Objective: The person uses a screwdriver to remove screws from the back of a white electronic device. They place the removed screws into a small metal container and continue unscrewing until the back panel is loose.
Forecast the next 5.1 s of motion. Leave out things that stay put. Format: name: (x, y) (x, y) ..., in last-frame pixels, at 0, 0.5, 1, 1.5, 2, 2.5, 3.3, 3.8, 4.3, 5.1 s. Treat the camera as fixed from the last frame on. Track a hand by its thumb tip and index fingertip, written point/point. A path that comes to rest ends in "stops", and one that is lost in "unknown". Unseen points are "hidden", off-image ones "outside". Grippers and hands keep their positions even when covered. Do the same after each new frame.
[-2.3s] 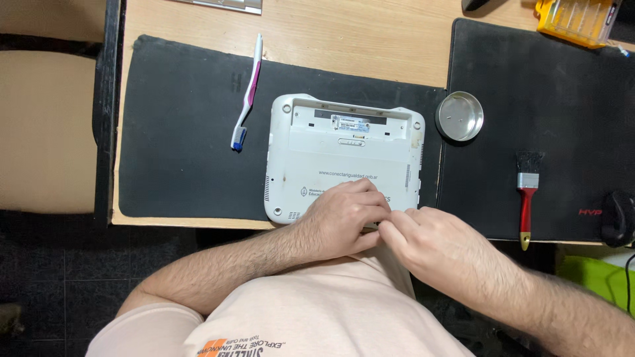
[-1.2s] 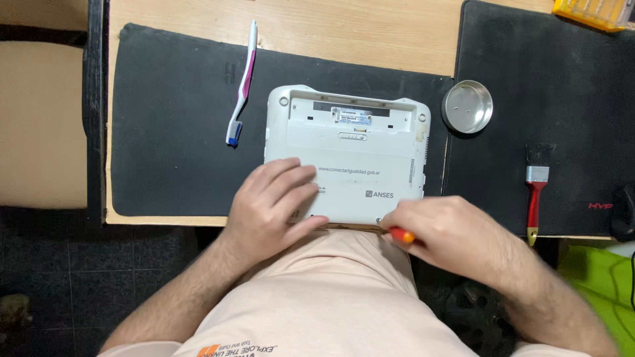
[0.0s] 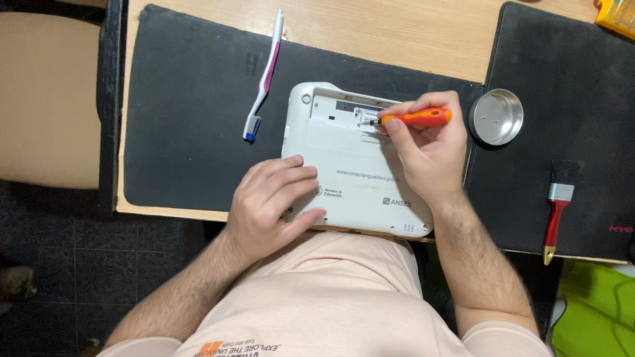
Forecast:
orange-handled screwdriver: (409, 118) (399, 166) (397, 171) (394, 187) (385, 196) (389, 195) (358, 231) (346, 233) (349, 237) (347, 241)
left hand: (327, 209)/(319, 183) (343, 177)/(346, 173) (342, 176)/(345, 176) (343, 176)/(343, 180) (342, 171)/(339, 181) (341, 176)/(341, 176) (323, 228)/(316, 211) stops
right hand: (390, 120)/(414, 108) (384, 166)/(405, 155) (380, 171)/(403, 160) (370, 181)/(398, 178) (357, 190)/(380, 181) (363, 191)/(383, 184) (336, 231)/(351, 219) (324, 231)/(336, 221) (325, 234)/(338, 226) (323, 238)/(334, 231)

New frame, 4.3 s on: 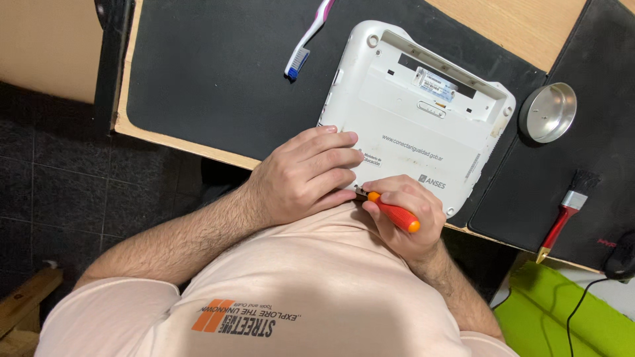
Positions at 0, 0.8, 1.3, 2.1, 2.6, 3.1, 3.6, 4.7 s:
left hand: (362, 197)/(353, 177) (362, 196)/(352, 177) (363, 195)/(353, 176) (362, 195)/(353, 176) (363, 200)/(351, 179) (377, 203)/(370, 189) (373, 191)/(368, 192) (379, 205)/(366, 194)
right hand: (363, 203)/(380, 197) (360, 207)/(375, 202) (362, 205)/(378, 201) (365, 204)/(379, 200) (360, 197)/(380, 194) (351, 203)/(380, 188) (390, 201)/(393, 219) (383, 199)/(384, 222)

